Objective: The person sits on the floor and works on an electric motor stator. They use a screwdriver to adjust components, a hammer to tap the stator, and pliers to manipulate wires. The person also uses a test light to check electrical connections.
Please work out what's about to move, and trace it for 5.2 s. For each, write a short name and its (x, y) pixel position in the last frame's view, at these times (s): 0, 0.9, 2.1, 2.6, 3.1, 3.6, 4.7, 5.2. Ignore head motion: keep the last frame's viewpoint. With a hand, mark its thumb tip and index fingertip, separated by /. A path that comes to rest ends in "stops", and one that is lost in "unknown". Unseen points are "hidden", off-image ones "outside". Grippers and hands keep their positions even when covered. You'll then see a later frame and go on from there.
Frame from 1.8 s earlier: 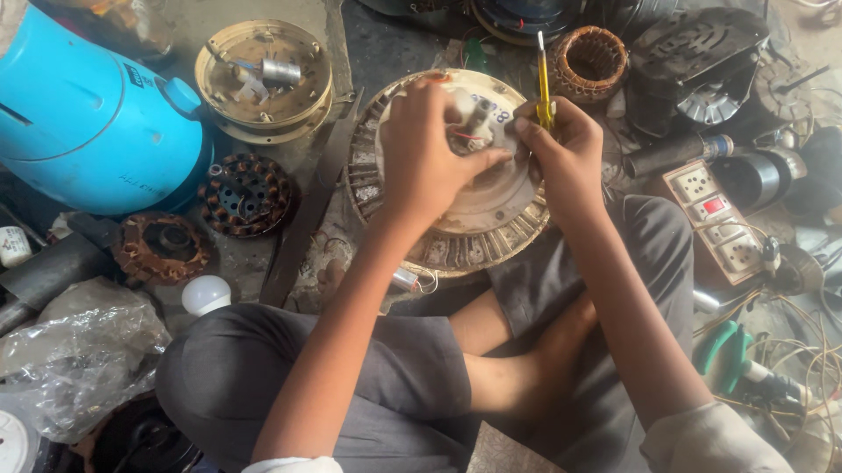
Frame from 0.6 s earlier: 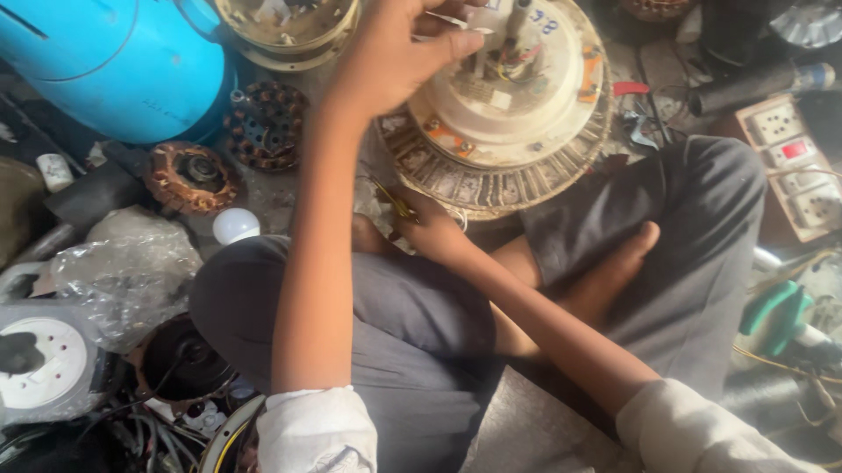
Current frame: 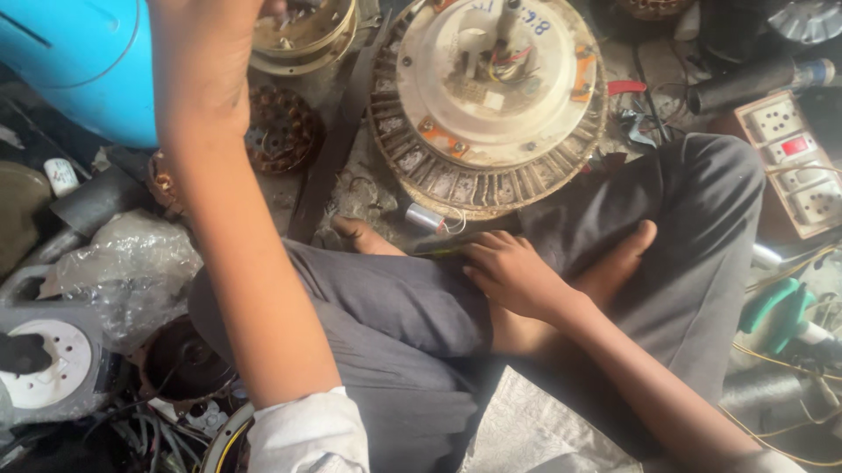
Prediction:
red-handled pliers: (625, 97) (625, 97) (600, 135) (665, 116) (610, 218) (604, 216) (534, 125) (535, 120)
left hand: outside (479, 56)/(463, 93) (485, 73)/(486, 67) (477, 66)/(477, 74) (465, 63)/(461, 69) (468, 68)/(462, 80) (484, 62)/(476, 73) (490, 63)/(481, 72)
right hand: (468, 273)/(457, 250) (491, 269)/(497, 254) (602, 142)/(600, 85) (656, 143)/(685, 126) (602, 233)/(598, 220) (606, 232)/(590, 227) (539, 106)/(516, 143) (535, 97)/(519, 137)

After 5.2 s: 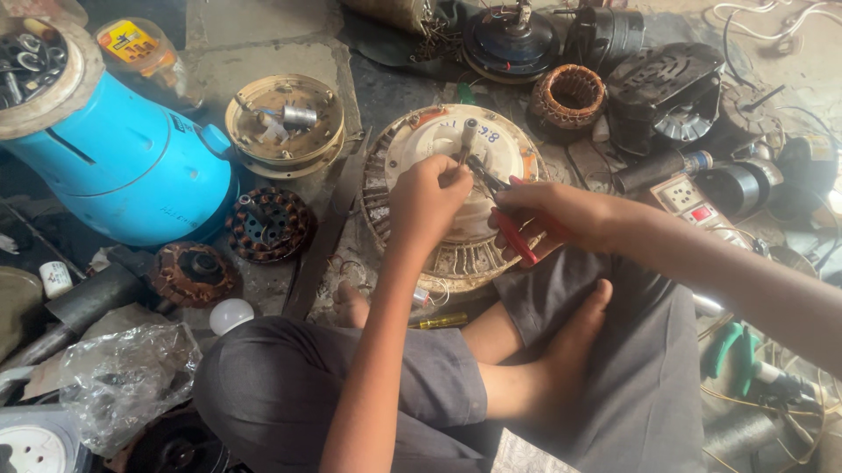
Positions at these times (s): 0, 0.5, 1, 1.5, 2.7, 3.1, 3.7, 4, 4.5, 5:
red-handled pliers: (507, 210) (505, 197) (508, 186) (578, 252) (551, 178) stops
white plastic capacitor holder with connector: (458, 161) (458, 161) (458, 161) (458, 161) (458, 161) (469, 144) (452, 43) (323, 123) (320, 220) (339, 245)
left hand: (465, 170)/(458, 176) (468, 173)/(462, 176) (468, 171)/(461, 175) (392, 169)/(392, 171) (430, 184)/(406, 125) (467, 150)/(463, 108) (456, 84)/(437, 64) (338, 129)/(318, 107) (325, 232)/(317, 211) (321, 228)/(298, 220)
right hand: (504, 193)/(494, 223) (498, 181)/(497, 214) (492, 177)/(510, 206) (573, 273)/(581, 267) (569, 181)/(581, 157) (496, 165)/(496, 131) (507, 75)/(507, 35) (494, 153)/(488, 112) (480, 311)/(470, 295) (453, 324)/(449, 305)

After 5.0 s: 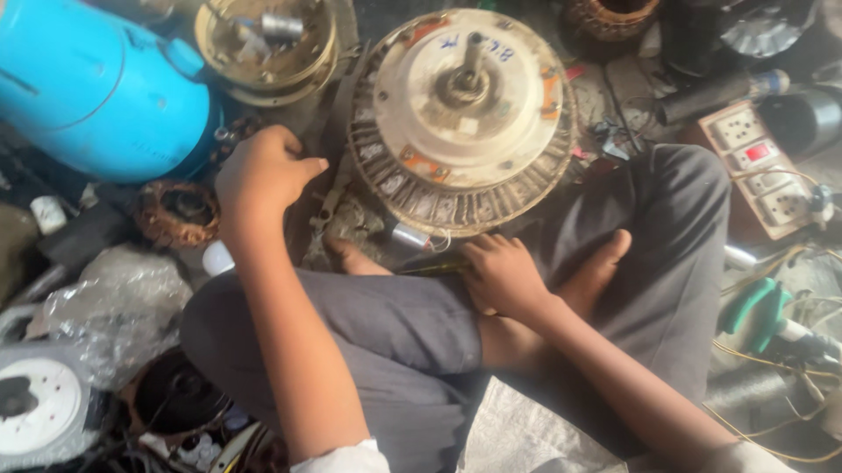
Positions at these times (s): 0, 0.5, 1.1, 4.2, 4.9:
long yellow screwdriver with green handle: (497, 11) (497, 11) (497, 11) (592, 21) (600, 44)
white plastic capacitor holder with connector: (330, 186) (337, 210) stops
left hand: (321, 167)/(295, 157) (407, 120)/(386, 87) (394, 116)/(375, 89) (510, 102)/(450, 21) (484, 79)/(438, 36)
right hand: (465, 273)/(461, 252) (733, 252)/(738, 232) (546, 151)/(558, 152) outside outside

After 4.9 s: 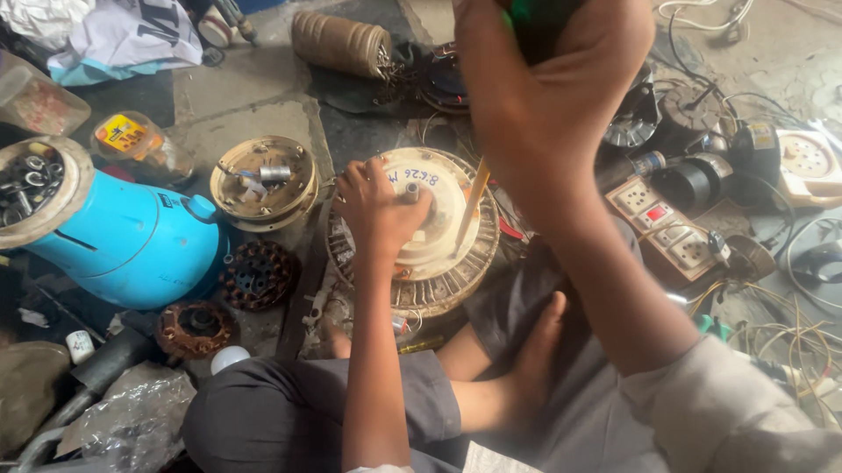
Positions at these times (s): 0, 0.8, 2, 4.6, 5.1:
long yellow screwdriver with green handle: (484, 164) (477, 164) (483, 103) (502, 77) (510, 68)
left hand: (420, 191)/(379, 166) (420, 192)/(389, 164) (408, 186)/(350, 181) (507, 164)/(496, 149) (503, 166)/(498, 148)
right hand: outside/(497, 22) (464, 26)/(461, 65) outside/(525, 1) outside outside

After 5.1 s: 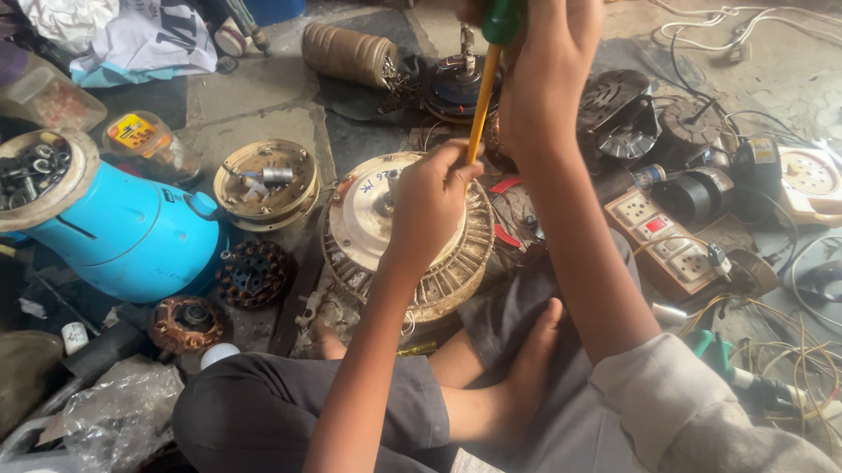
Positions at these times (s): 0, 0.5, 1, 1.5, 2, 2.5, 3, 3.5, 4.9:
long yellow screwdriver with green handle: (489, 76) (486, 79) (485, 70) (294, 134) (174, 323) (142, 351) (94, 282) (293, 167) hidden
left hand: (478, 165)/(473, 148) (478, 175)/(474, 166) (478, 166)/(480, 148) (413, 171)/(396, 194) (253, 215)/(259, 221) (219, 233)/(229, 242) (212, 237)/(217, 258) (329, 230)/(330, 226) (282, 231)/(339, 244)
right hand: outside (495, 50)/outside (486, 92)/(486, 35) (453, 241)/(461, 218) (460, 228)/(462, 215) (446, 240)/(445, 234) (375, 356)/(358, 328) (354, 186)/(370, 112) unknown

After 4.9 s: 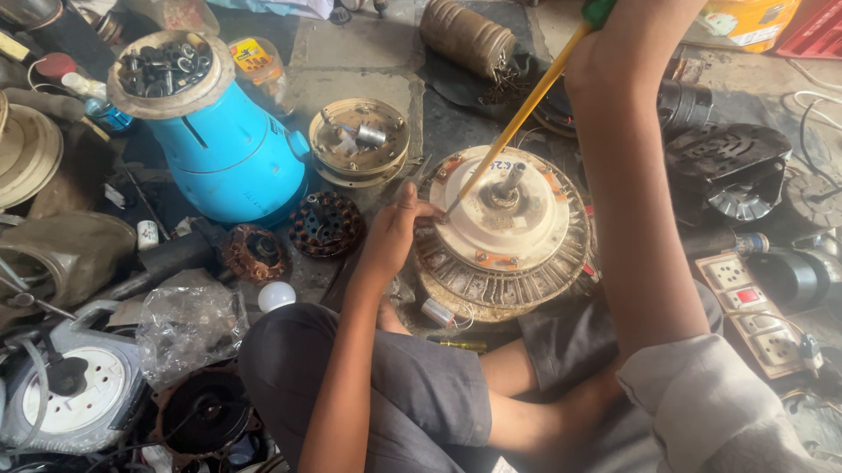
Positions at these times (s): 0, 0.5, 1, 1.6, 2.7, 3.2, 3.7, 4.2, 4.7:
long yellow screwdriver with green handle: hidden hidden (493, 123) (479, 160) (638, 135) (654, 115) (671, 95) (673, 80) hidden
round cream fan motor: (503, 213) (503, 213) (483, 218) (495, 221) (498, 210) (496, 213) (487, 208) (480, 209) (491, 208)
left hand: (407, 186)/(441, 216) (414, 188)/(440, 211) (470, 247)/(440, 236) (492, 212)/(498, 145) (517, 181)/(477, 135) (513, 184)/(480, 142) (509, 182)/(481, 148) (506, 190)/(477, 150) (511, 182)/(472, 148)

